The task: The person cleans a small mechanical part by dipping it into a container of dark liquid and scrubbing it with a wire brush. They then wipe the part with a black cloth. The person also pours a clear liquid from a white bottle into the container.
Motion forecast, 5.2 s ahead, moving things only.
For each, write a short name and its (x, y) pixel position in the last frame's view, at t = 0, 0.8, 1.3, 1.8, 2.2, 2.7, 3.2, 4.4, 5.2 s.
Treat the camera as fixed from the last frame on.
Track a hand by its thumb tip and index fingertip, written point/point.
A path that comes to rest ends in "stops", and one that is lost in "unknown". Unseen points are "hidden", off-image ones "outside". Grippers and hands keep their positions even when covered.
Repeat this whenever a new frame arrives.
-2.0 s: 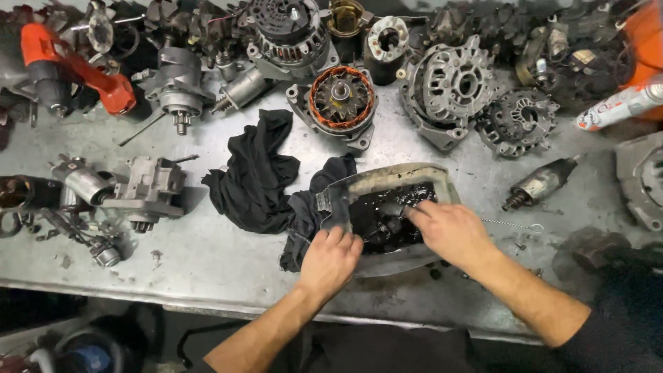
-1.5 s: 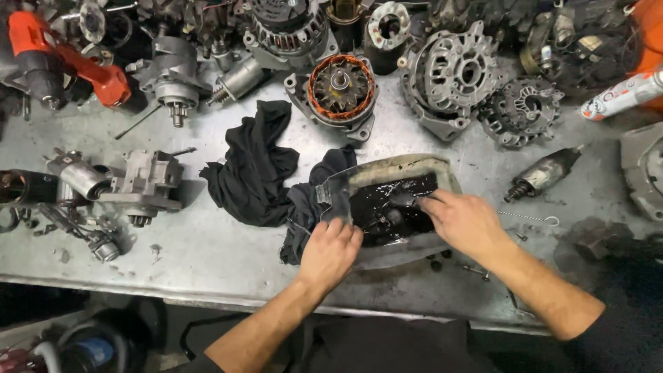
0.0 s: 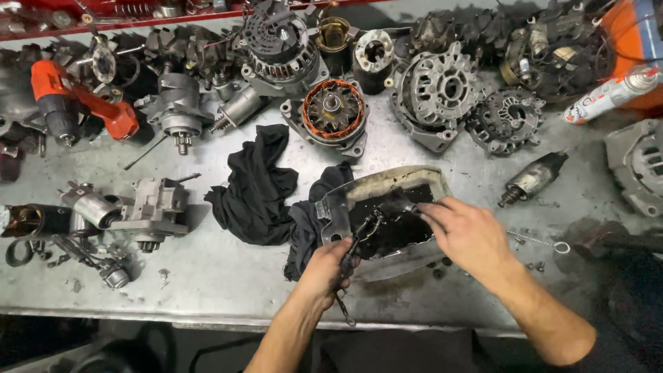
small metal part with wire lead: (358, 238) (352, 226) (351, 218) (354, 225) (354, 221) (356, 221) (354, 225) stops
brush with twisted wire handle: (468, 225) (462, 220) (465, 218) (463, 216) (448, 217) (454, 217) (451, 212) (429, 209) (441, 208)
left hand: (348, 240)/(356, 253) (364, 233)/(358, 236) (350, 219)/(342, 222) (353, 227)/(342, 229) (344, 224)/(335, 237) (343, 226)/(333, 237) (343, 227)/(333, 239) (347, 227)/(338, 232) (347, 228)/(337, 232)
right hand: (429, 223)/(422, 211) (427, 223)/(427, 217) (429, 221)/(430, 215) (421, 217)/(419, 212) (420, 221)/(410, 212) (429, 220)/(428, 220) (423, 215)/(419, 214) (408, 218)/(401, 213) (414, 216)/(412, 215)

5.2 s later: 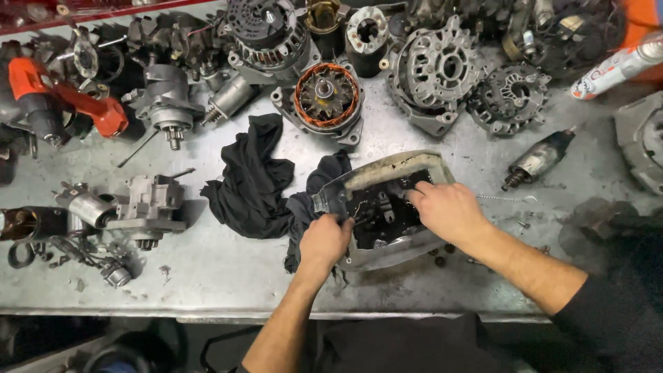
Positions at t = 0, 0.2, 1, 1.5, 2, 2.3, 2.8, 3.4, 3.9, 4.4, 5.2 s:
small metal part with wire lead: (358, 217) (358, 212) (362, 211) (362, 213) (329, 215) (279, 221) (242, 222) (243, 227) (249, 222) (277, 219) (350, 235)
brush with twisted wire handle: (451, 197) (445, 196) (464, 212) (460, 220) (472, 236) (464, 239) (466, 245) (463, 245) (457, 238) (454, 220) (461, 212)
left hand: (353, 218)/(342, 223) (354, 217)/(346, 221) (353, 216)/(344, 222) (354, 217)/(344, 222) (331, 217)/(325, 220) (279, 226)/(276, 230) (248, 230)/(239, 239) (260, 228)/(241, 226) (262, 239)/(251, 249) (275, 241)/(273, 240) (349, 248)/(344, 246)
right hand: (422, 206)/(420, 204) (422, 203)/(418, 202) (431, 220)/(422, 215) (432, 229)/(422, 219) (442, 232)/(440, 217) (441, 235)/(440, 219) (441, 239)/(442, 222) (442, 241)/(441, 220) (431, 233)/(433, 217) (421, 211)/(423, 201) (430, 221)/(407, 204)

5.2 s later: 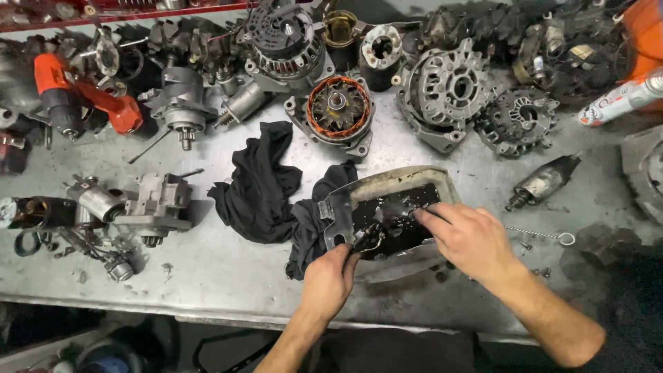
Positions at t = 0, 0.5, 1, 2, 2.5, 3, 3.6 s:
small metal part with wire lead: (363, 240) (359, 242) (256, 216) (272, 202) (256, 218) stops
brush with twisted wire handle: (474, 224) (478, 222) (479, 237) (478, 231) stops
cylindrical starter armature: (544, 181) (544, 181) (544, 181) (552, 181) (544, 173) (452, 185) (379, 199)
left hand: (358, 253)/(352, 251) (352, 254)/(347, 249) (257, 229)/(251, 228) (306, 236)/(295, 219) (317, 246)/(309, 233) (357, 243)/(352, 232) (321, 267)/(318, 262)
right hand: (439, 231)/(418, 214) (441, 228)/(427, 214) (458, 236)/(450, 219) (572, 195)/(559, 165) (549, 187)/(532, 169) (460, 207)/(439, 192) (374, 224)/(370, 216)

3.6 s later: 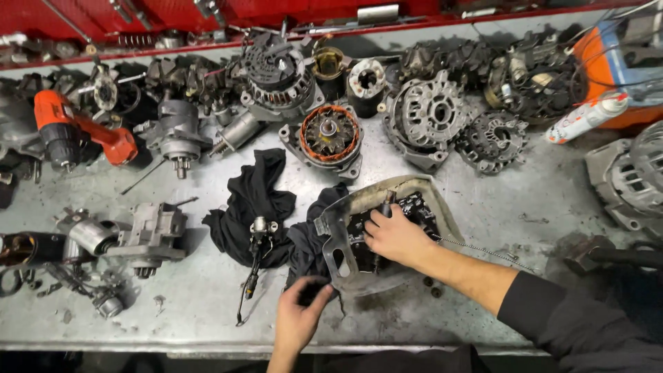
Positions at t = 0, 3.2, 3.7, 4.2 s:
cylindrical starter armature: (382, 220) hidden hidden (439, 233)

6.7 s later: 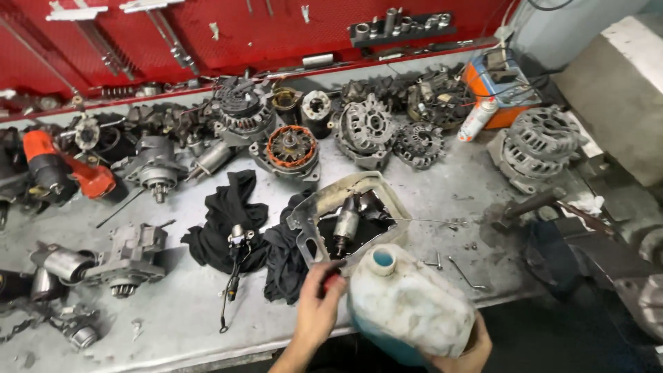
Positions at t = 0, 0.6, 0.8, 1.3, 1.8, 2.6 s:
white plastic jug: (411, 309) (416, 295) (410, 291) (402, 287) stops
red jug cap: (330, 280) (348, 298) (348, 297) (344, 298) (348, 293) hidden
left hand: (342, 279)/(342, 264) (368, 299)/(362, 282) (364, 291)/(365, 283) (355, 287)/(363, 286) (359, 282)/(357, 280) (358, 277)/(358, 275)
right hand: (422, 369)/(449, 322) (431, 315)/(460, 281) (417, 300)/(449, 266) (404, 290)/(441, 255) (409, 289)/(446, 258) (404, 286)/(443, 257)

